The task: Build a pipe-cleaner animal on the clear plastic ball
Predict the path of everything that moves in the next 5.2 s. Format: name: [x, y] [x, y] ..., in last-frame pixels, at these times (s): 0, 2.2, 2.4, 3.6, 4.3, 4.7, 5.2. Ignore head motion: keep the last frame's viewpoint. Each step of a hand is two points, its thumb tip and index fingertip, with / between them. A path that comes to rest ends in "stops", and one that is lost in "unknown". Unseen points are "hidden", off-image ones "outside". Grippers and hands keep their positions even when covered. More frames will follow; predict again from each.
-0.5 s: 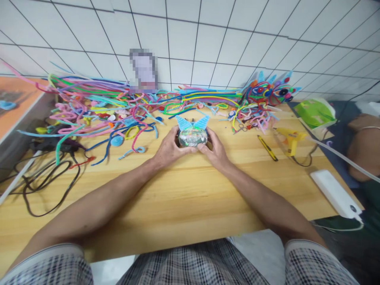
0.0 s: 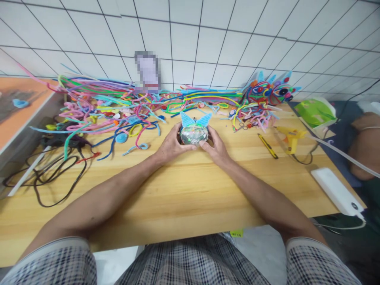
right hand: [199, 142]/[201, 124] [192, 185]/[190, 174] [206, 144]/[208, 138] [201, 143]/[205, 131] [222, 133]/[222, 141] [219, 134]/[220, 139] [219, 134]/[219, 141]

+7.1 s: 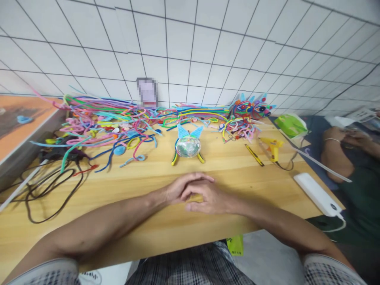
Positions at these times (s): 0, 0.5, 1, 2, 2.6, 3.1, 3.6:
left hand: [202, 175]/[212, 181] [211, 188]/[216, 190] [207, 180]/[211, 183] [205, 180]/[214, 188] [205, 178]/[215, 186] [199, 174]/[207, 196] [228, 211]/[226, 213]
right hand: [183, 208]/[182, 204] [178, 216]/[183, 210] [179, 209]/[184, 203] [176, 221]/[187, 208] [178, 230]/[192, 209] [203, 177]/[208, 187] [230, 117]/[229, 119]

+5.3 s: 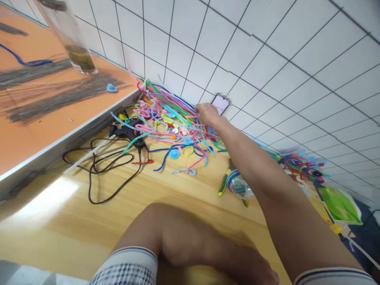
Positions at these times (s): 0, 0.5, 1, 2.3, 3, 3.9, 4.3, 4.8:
red pipe cleaner: hidden hidden hidden [260, 129] [270, 266] [300, 260] [286, 244] [267, 225]
right hand: [200, 113]/[194, 112] [202, 117]/[196, 116] [200, 119]/[195, 118] [310, 138]/[306, 142] [368, 248]/[345, 233] [276, 244]/[267, 242] [259, 232]/[254, 231] [254, 218]/[250, 218]

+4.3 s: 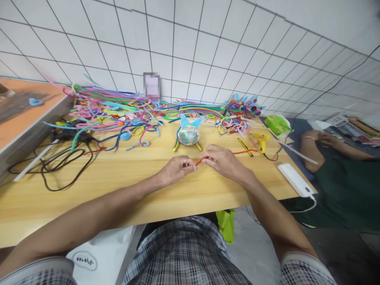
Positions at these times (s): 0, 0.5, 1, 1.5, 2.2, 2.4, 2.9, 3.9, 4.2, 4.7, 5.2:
red pipe cleaner: [220, 156] [207, 152] [203, 154] [200, 151] [194, 156] [194, 157] [199, 152] [202, 149] [198, 155] [194, 160] [200, 159]
left hand: [196, 167]/[192, 172] [195, 166]/[187, 171] [193, 159]/[187, 163] [192, 157]/[185, 159] [193, 158]/[186, 158] [192, 159]/[187, 158] [181, 148]/[182, 150] [187, 149]/[188, 151] [190, 152]/[190, 157] [199, 168]/[188, 178] [197, 165]/[194, 166]
right hand: [203, 158]/[201, 161] [200, 153]/[198, 155] [198, 154]/[196, 155] [199, 152]/[197, 153] [192, 157]/[193, 159] [191, 157]/[194, 161] [197, 156]/[198, 154] [200, 149]/[200, 154] [194, 157]/[196, 159] [190, 163]/[189, 164] [199, 150]/[199, 155]

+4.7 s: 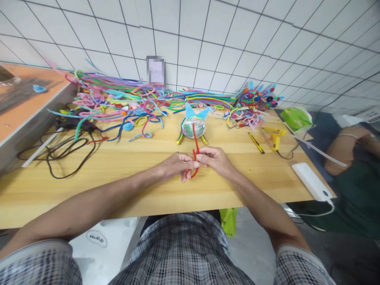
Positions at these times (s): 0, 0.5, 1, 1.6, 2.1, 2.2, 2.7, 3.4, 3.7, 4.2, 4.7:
red pipe cleaner: [198, 154] [205, 153] [207, 149] stops
left hand: [203, 164]/[191, 173] [201, 161]/[198, 161] [197, 159]/[194, 163] [199, 160]/[197, 166] [200, 162]/[195, 169] [200, 161]/[195, 166] [200, 164]/[204, 167] [202, 164]/[198, 171] [203, 165]/[196, 173] [203, 164]/[198, 169] [204, 166]/[196, 171]
right hand: [194, 157]/[193, 159] [204, 144]/[204, 150] [210, 140]/[208, 144] [211, 140]/[208, 145] [211, 141]/[208, 146] [212, 141]/[209, 146] [211, 140]/[209, 147] [211, 140]/[209, 147] [210, 141]/[208, 147] [214, 138]/[211, 144] [213, 139]/[210, 144]

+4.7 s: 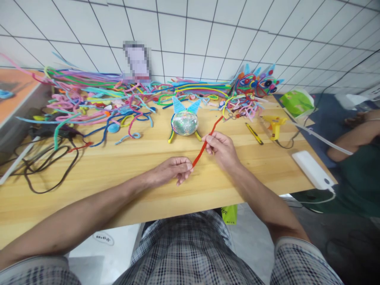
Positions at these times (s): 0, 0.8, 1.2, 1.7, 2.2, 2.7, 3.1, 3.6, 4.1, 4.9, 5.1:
clear plastic ball with blue ears: [185, 123] [185, 123] [185, 123] [185, 123] [193, 115] [213, 106] stops
red pipe cleaner: [203, 147] [191, 152] [191, 150] [158, 127] [163, 134] [170, 139] [182, 143] [181, 144] [188, 140] [190, 139] [191, 136]
left hand: [196, 166]/[190, 172] [193, 164]/[191, 161] [191, 159]/[184, 167] [165, 133]/[165, 138] [163, 136]/[166, 136] [168, 138]/[175, 142] [181, 143]/[183, 153] [181, 142]/[183, 152] [188, 152]/[184, 159] [190, 158]/[194, 148] [187, 153]/[190, 151]
right hand: [205, 136]/[203, 141] [191, 149]/[191, 153] [185, 154]/[188, 156] [196, 134]/[202, 123] [192, 120]/[197, 107] [212, 112]/[227, 98] [178, 139]/[183, 142] [178, 139]/[181, 142] [185, 134]/[187, 137] [186, 134]/[188, 137] [190, 129]/[192, 134]

